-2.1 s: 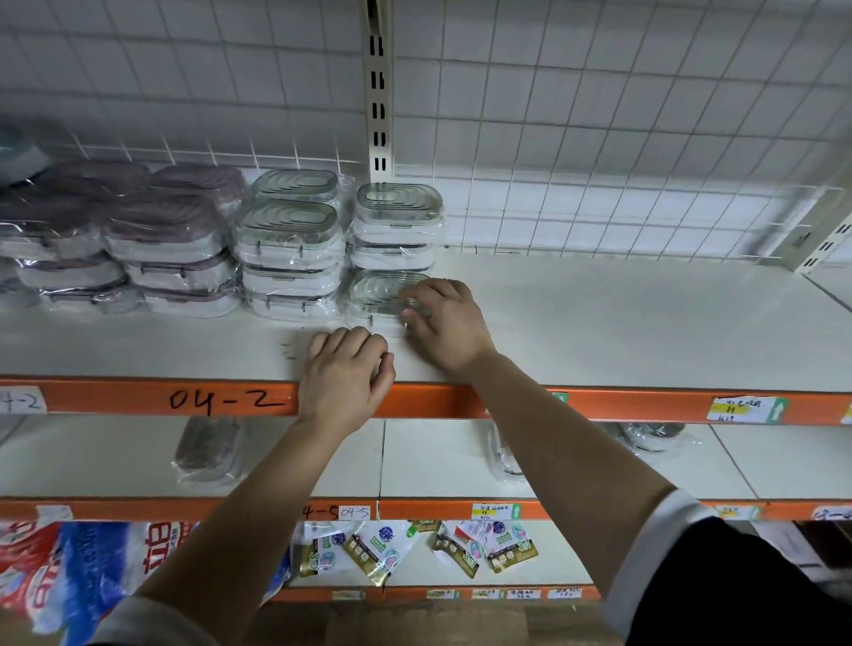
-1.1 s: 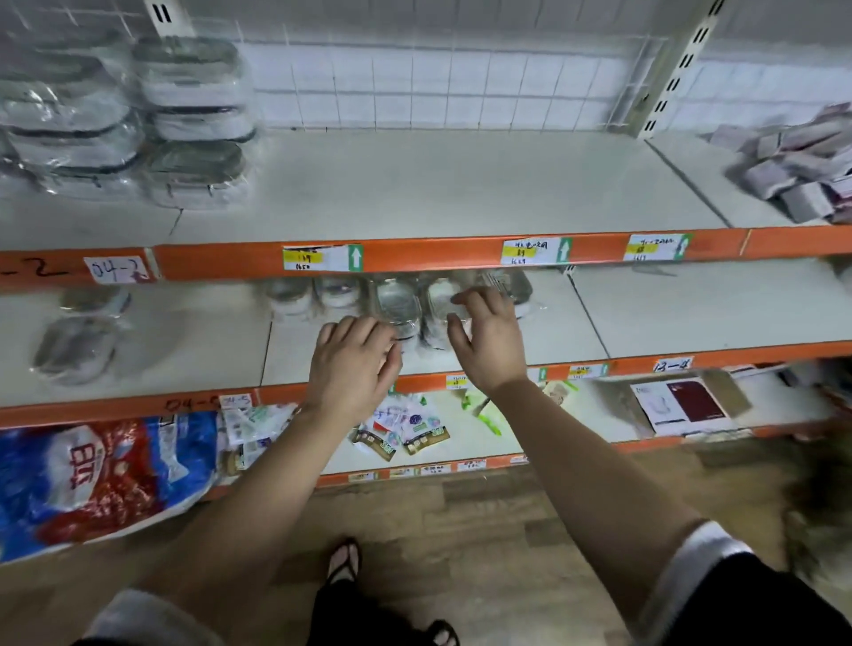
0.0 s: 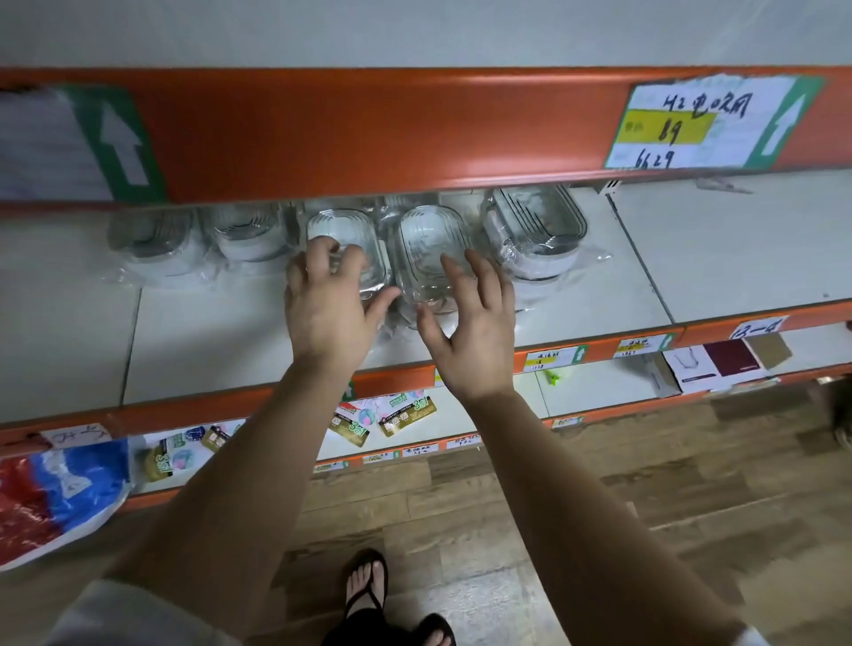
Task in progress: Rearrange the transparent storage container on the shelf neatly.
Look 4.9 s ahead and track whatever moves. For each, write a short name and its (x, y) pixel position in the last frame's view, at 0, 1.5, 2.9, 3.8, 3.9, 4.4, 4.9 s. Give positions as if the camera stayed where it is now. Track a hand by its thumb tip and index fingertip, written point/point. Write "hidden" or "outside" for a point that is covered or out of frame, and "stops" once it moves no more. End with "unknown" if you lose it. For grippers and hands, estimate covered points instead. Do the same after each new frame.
wrapped clear container with green lid: (346, 249) (149, 479) outside outside outside outside outside
wrapped clear container with green lid: (433, 253) (515, 466) outside outside outside outside hidden
left hand: (389, 289)/(356, 269) outside/(143, 582) outside unknown
right hand: (424, 302)/(447, 263) (507, 564)/(558, 475) outside outside outside outside unknown

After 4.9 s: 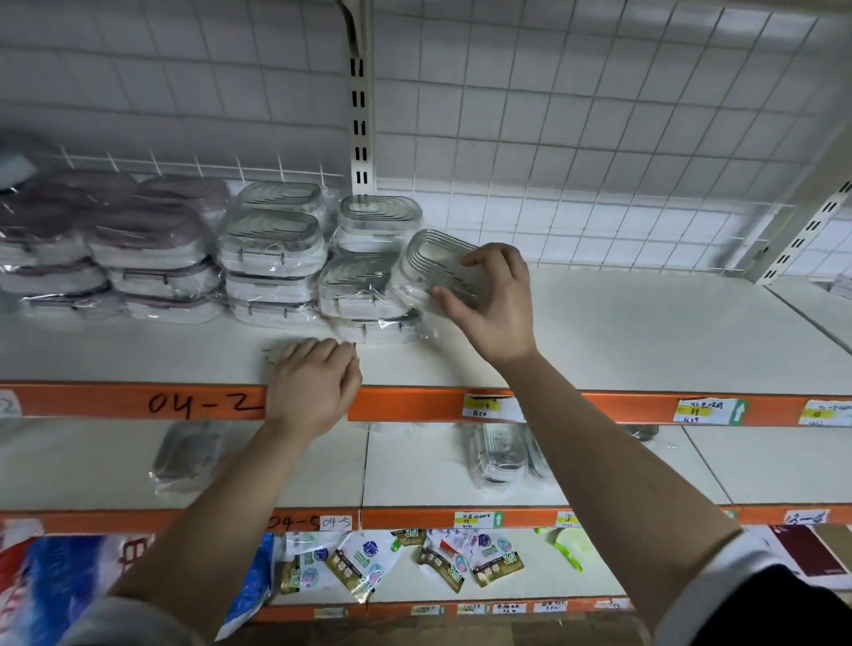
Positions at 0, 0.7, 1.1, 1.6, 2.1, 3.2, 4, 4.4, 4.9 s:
wrapped clear container with green lid: (441, 270) (369, 266) (366, 263) (368, 257) (376, 260) stops
wrapped clear container with green lid: (497, 449) (497, 449) (497, 449) (497, 449) (497, 449) (497, 449) (497, 449) (501, 446) (521, 490)
wrapped clear container with green lid: (538, 457) (538, 457) (538, 457) (538, 457) (538, 457) (538, 457) (538, 457) (548, 440) (581, 474)
left hand: (349, 354)/(345, 363) (348, 358)/(340, 363) (346, 358)/(340, 364) (346, 357)/(339, 365) (350, 356)/(346, 360) (599, 505)/(581, 504) (530, 473)/(511, 446) (517, 474)/(507, 461) (546, 526)/(522, 512)
right hand: (437, 294)/(462, 273) (364, 282)/(389, 264) (373, 317)/(387, 251) (374, 277)/(386, 237) (420, 284)/(435, 253) (648, 482)/(644, 468) (553, 470)/(558, 441) (543, 459)/(552, 443) (587, 505)/(593, 480)

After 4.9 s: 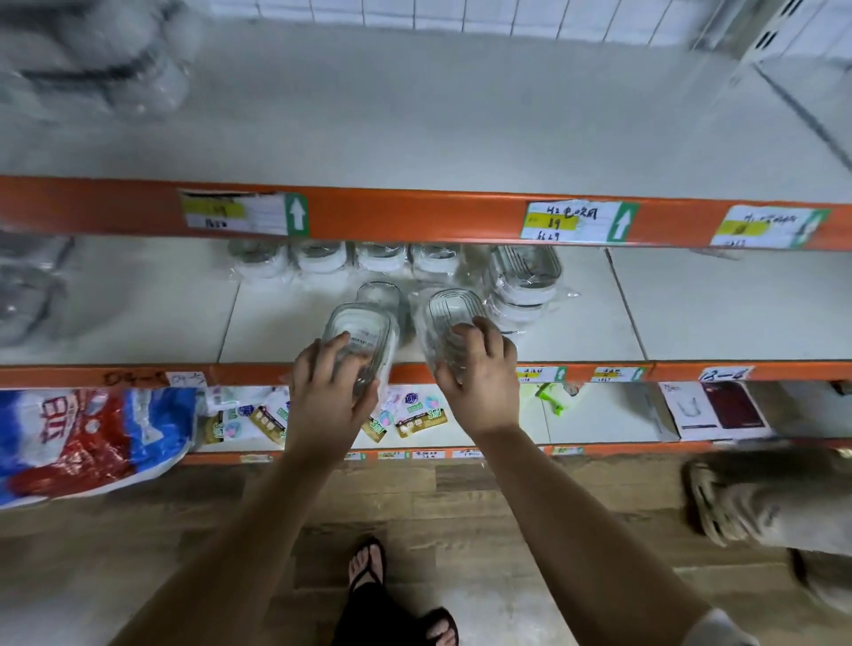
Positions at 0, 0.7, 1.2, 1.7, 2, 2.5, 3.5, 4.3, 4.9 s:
wrapped clear container with green lid: (358, 342) (300, 276) (251, 131) (287, 89) (282, 57) (271, 27) (266, 40) stops
wrapped clear container with green lid: (453, 326) (486, 277) (427, 112) (420, 74) (408, 66) (414, 71) outside outside outside
left hand: (374, 380)/(359, 366) (289, 356)/(268, 261) (215, 150)/(237, 109) (286, 87)/(268, 53) (284, 57)/(265, 23) (277, 34)/(264, 16) (202, 102)/(204, 128) (212, 120)/(206, 130) (236, 116)/(236, 118)
right hand: (438, 359)/(456, 331) (521, 338)/(529, 281) (444, 130)/(459, 109) (405, 88)/(453, 74) (398, 89)/(438, 71) (396, 92)/(432, 69) (316, 23)/outside outside (318, 31)/outside

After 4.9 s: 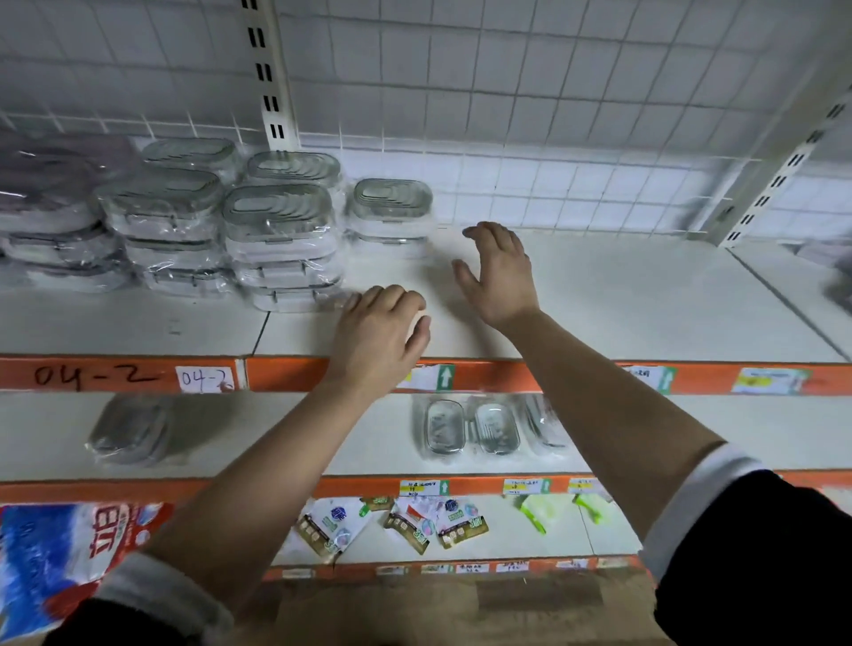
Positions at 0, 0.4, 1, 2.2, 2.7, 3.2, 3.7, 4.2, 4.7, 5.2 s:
wrapped clear container with green lid: (445, 426) (445, 426) (445, 426) (437, 434) (464, 474) (505, 475) (443, 347) (413, 290) (399, 267) (397, 268)
wrapped clear container with green lid: (494, 428) (494, 428) (494, 428) (498, 430) (541, 477) (640, 481) (573, 348) (516, 295) (501, 290) (501, 291)
left hand: (420, 321)/(412, 317) (521, 435)/(505, 421) (484, 501)/(475, 477) (453, 457)/(439, 445) (487, 510)/(464, 481) (536, 539)/(506, 489) (464, 387)/(436, 350) (401, 309)/(414, 277) (380, 273)/(394, 257) (393, 298)/(395, 271)
right hand: (459, 262)/(469, 234) (564, 365)/(562, 342) (526, 496)/(526, 471) (485, 447)/(497, 429) (527, 507)/(542, 477) (628, 525)/(656, 480) (576, 372)/(581, 345) (529, 316)/(535, 299) (495, 304)/(525, 286) (495, 303)/(520, 287)

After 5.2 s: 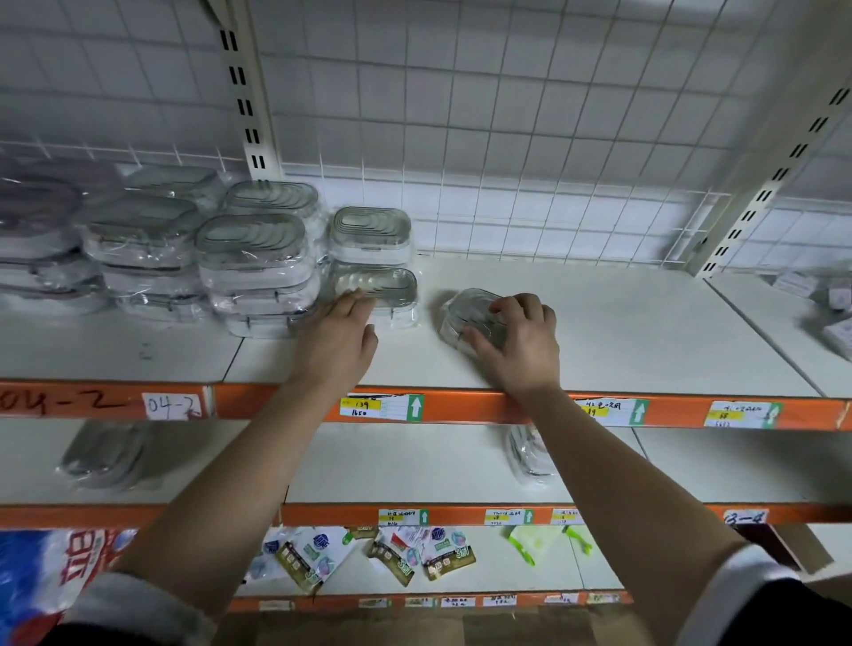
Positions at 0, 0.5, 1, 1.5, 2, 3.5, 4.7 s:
wrapped clear container with green lid: (374, 294) (373, 311) stops
wrapped clear container with green lid: (474, 320) (380, 279) (363, 271) (371, 274) stops
wrapped clear container with green lid: hidden hidden hidden hidden hidden (378, 388) (393, 504)
wrapped clear container with green lid: (439, 410) (439, 410) (439, 410) (439, 410) (439, 410) (422, 394) (474, 489)
left hand: (365, 326)/(369, 299) (341, 349)/(338, 361) (340, 349)/(337, 364) (347, 349)/(346, 356) (398, 462)/(397, 442) (392, 413)/(383, 385) (414, 532)/(394, 522)
right hand: (467, 331)/(493, 316) (382, 297)/(403, 277) (360, 280)/(372, 262) (393, 301)/(405, 271) (488, 421)/(486, 400) (419, 418)/(424, 388) (463, 505)/(478, 483)

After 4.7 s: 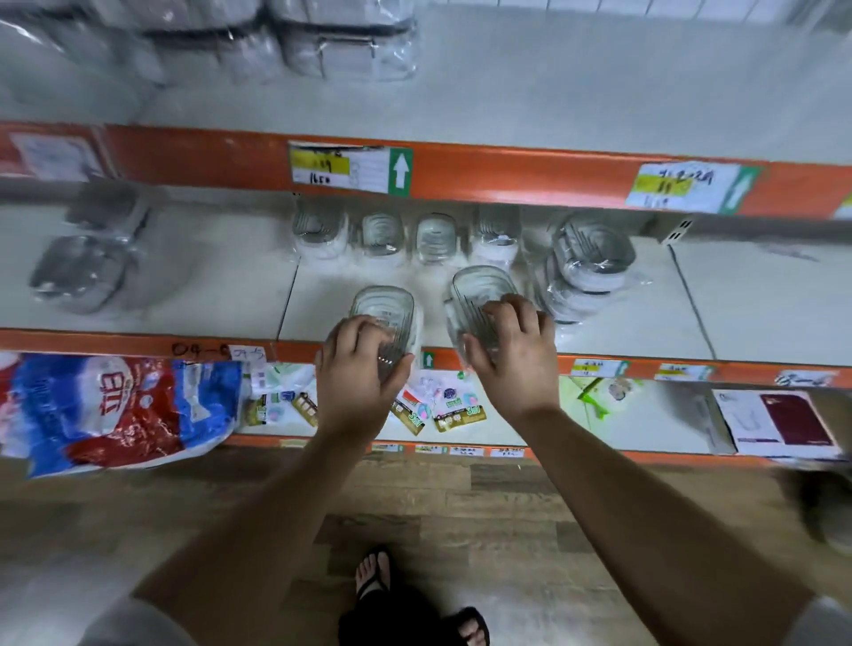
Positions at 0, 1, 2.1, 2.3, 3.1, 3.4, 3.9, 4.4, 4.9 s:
wrapped clear container with green lid: (383, 326) (377, 129) outside outside outside stops
wrapped clear container with green lid: (483, 309) (632, 83) (513, 5) (512, 8) outside outside outside outside outside
left hand: (407, 356)/(385, 347) (385, 190)/(363, 116) outside outside outside (331, 43)/(322, 77) (313, 48)/(306, 77) (316, 56)/(306, 77) (334, 157)/(334, 179)
right hand: (469, 332)/(489, 312) (601, 169)/(621, 132) (513, 70)/(545, 40) (512, 75)/(548, 46) (508, 56)/(550, 29) outside outside outside (518, 107)/(522, 81)

